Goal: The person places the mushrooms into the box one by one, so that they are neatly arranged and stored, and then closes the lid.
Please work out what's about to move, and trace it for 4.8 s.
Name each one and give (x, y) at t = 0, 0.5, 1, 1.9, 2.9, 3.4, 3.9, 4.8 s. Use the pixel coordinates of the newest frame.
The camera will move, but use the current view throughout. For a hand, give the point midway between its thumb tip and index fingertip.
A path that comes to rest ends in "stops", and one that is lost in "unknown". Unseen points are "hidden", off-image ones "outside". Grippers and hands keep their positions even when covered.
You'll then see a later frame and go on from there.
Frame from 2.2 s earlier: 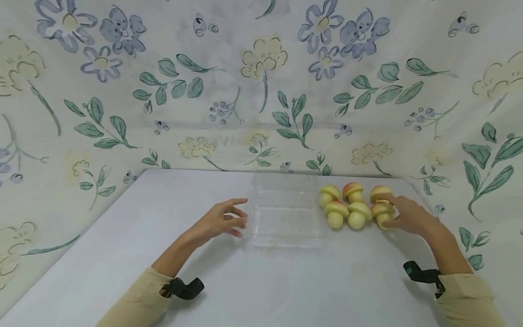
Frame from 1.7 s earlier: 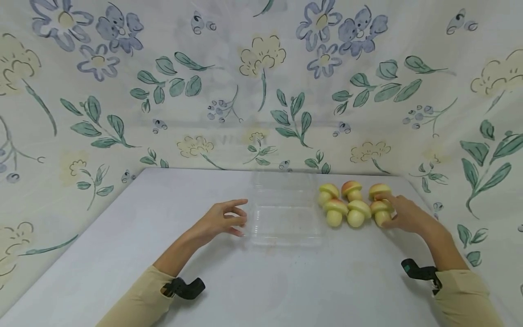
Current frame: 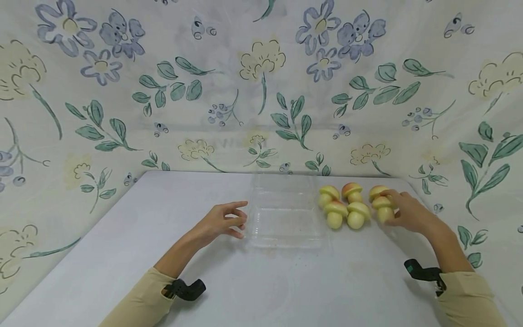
yellow toy mushroom with reddish cap: (383, 210) (381, 206) (374, 202) (350, 197) (318, 196) (307, 199) (286, 200) (267, 209)
right hand: (367, 208) (365, 205) (358, 202) (335, 197) (303, 196) (292, 198) (271, 199) (253, 207)

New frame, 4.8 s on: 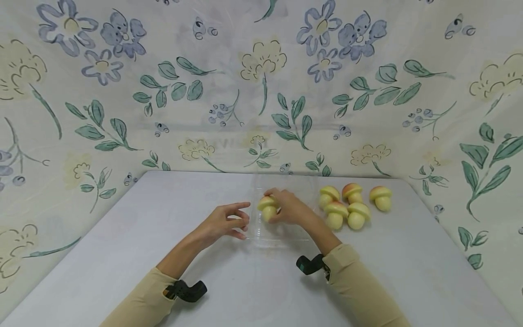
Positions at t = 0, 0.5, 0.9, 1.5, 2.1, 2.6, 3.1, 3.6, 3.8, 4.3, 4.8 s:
right hand: (254, 207) (251, 208) (251, 207) (253, 206) (260, 205) (276, 202) (303, 198) (319, 200) (323, 201) (332, 203) (337, 206)

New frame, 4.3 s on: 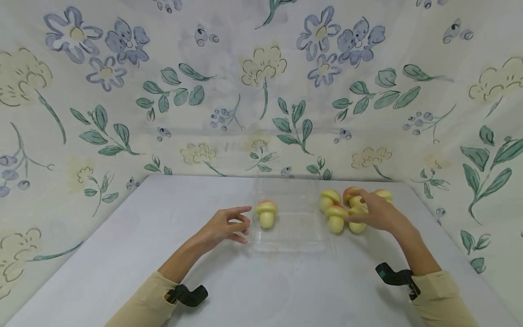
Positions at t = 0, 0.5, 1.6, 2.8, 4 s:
yellow toy mushroom with reddish cap: (357, 219) (357, 219) (361, 219) (362, 217) (360, 207)
right hand: (333, 206) (338, 209) (341, 215) (341, 216) (339, 206)

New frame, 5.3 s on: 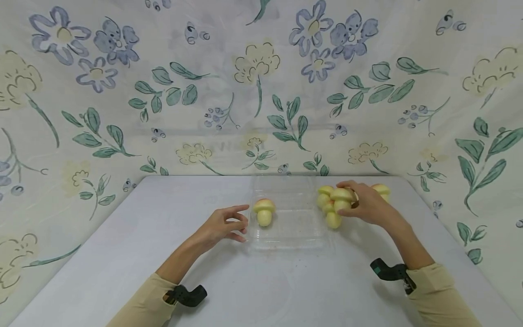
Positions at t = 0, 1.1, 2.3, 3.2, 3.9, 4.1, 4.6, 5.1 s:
yellow toy mushroom with reddish cap: (342, 201) (319, 194) (291, 202) (286, 210) stops
right hand: (323, 199) (301, 193) (273, 200) (268, 208) (269, 208) (270, 208) (274, 206) (279, 204)

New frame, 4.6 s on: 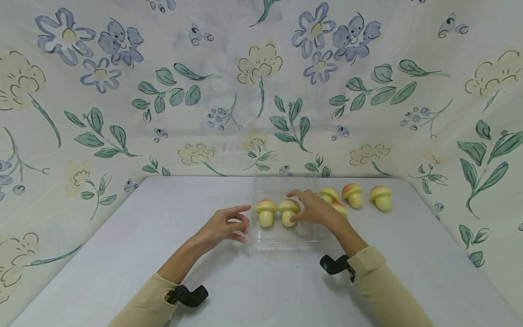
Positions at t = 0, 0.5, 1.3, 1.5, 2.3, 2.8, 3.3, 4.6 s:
right hand: (275, 207) (281, 205) (302, 200) (308, 200) (314, 201) (315, 206) (320, 207) (322, 210)

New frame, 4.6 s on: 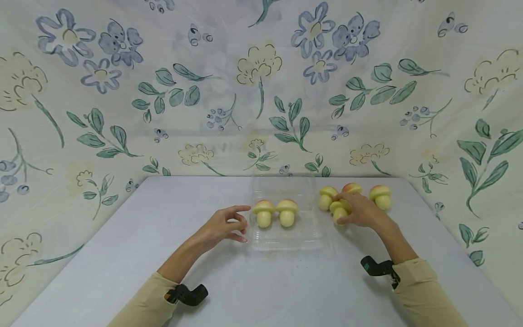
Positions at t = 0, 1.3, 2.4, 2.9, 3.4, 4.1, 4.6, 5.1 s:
yellow toy mushroom with reddish cap: (340, 212) (335, 202) (321, 201) (313, 203) (307, 206) stops
right hand: (322, 209) (318, 200) (304, 201) (295, 203) (289, 205) stops

